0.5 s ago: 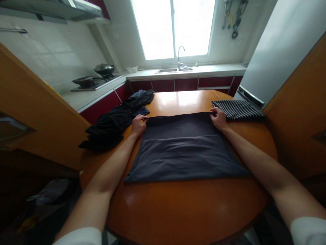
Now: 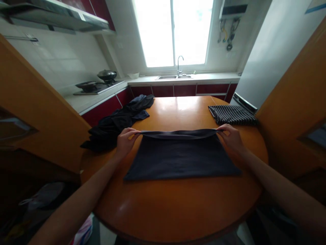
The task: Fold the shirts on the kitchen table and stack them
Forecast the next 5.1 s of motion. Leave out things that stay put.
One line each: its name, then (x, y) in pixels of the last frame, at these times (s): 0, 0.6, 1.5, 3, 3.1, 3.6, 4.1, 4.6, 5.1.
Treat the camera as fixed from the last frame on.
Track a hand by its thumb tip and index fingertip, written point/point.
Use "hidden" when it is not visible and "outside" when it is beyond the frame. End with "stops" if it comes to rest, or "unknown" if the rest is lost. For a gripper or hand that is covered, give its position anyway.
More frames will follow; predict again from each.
left hand: (140, 133)/(141, 132) (126, 164)/(129, 163) (127, 173)/(131, 174) (152, 148)/(148, 138) (164, 145)/(162, 136) (183, 157)/(184, 144) stops
right hand: (218, 130)/(217, 131) (236, 158)/(233, 158) (238, 166)/(230, 168) (204, 145)/(210, 134) (194, 145)/(197, 133) (185, 154)/(183, 141) (187, 151)/(190, 139) (200, 140)/(206, 131) (187, 153)/(186, 142)

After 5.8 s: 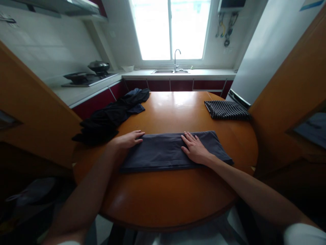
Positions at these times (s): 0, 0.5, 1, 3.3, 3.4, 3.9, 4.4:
gray shirt: (174, 151) (172, 152) (172, 152) (183, 146) (184, 147) (190, 149) (208, 148)
left hand: (143, 139)/(144, 133) (141, 139)/(137, 138) (143, 143)/(139, 141) (160, 134)/(162, 134) (166, 139)/(168, 139) (175, 143)/(178, 142) (194, 146)/(199, 140)

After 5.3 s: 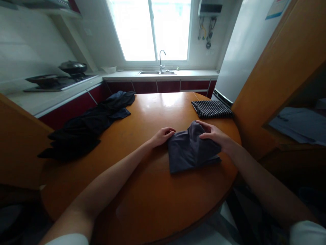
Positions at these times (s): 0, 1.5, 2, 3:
left hand: (175, 131)/(176, 132) (191, 150)/(195, 143) (187, 147)/(193, 142) (200, 183)/(208, 160)
right hand: (199, 137)/(194, 121) (207, 143)/(203, 131) (191, 142)/(188, 132) (193, 136)/(191, 129)

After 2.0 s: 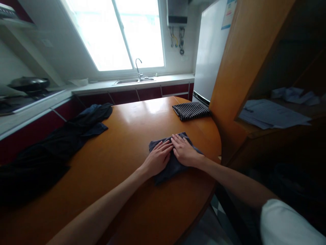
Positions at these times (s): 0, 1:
left hand: (171, 154)/(177, 147) (187, 188)/(191, 163)
right hand: (175, 148)/(171, 138) (177, 141)/(175, 133)

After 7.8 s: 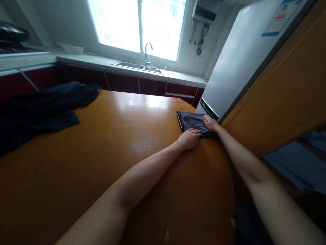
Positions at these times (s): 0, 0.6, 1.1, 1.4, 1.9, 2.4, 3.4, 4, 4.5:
black shirt: (23, 118) (23, 118) (23, 118) (23, 118) (23, 118) (23, 118) outside outside (29, 138)
left hand: (199, 138)/(203, 136) (177, 120)/(180, 117) (132, 129)/(136, 122) (106, 134)/(113, 129) (109, 139)/(116, 135) (100, 138)/(106, 134) (14, 117)/outside (93, 137)/(100, 128) (115, 140)/(113, 125)
right hand: (201, 118)/(202, 116) (196, 136)/(197, 127) (154, 149)/(154, 138) (144, 135)/(147, 128) (150, 135)/(148, 132) stops

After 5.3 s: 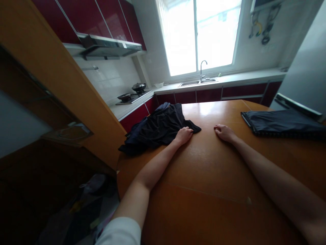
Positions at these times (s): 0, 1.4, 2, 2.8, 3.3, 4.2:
black shirt: (160, 126) (156, 116) (150, 129) (200, 163) (193, 151) (191, 146)
left hand: (192, 133)/(193, 132) (139, 106)/(137, 101) (171, 131)/(172, 128) (213, 151)/(219, 151) (183, 133)/(184, 129) (196, 147)/(204, 143)
right hand: (215, 130)/(213, 128) (222, 124)/(219, 122) (217, 127)/(214, 126) (217, 127)/(213, 126) (216, 129)/(211, 126) (215, 129)/(211, 127)

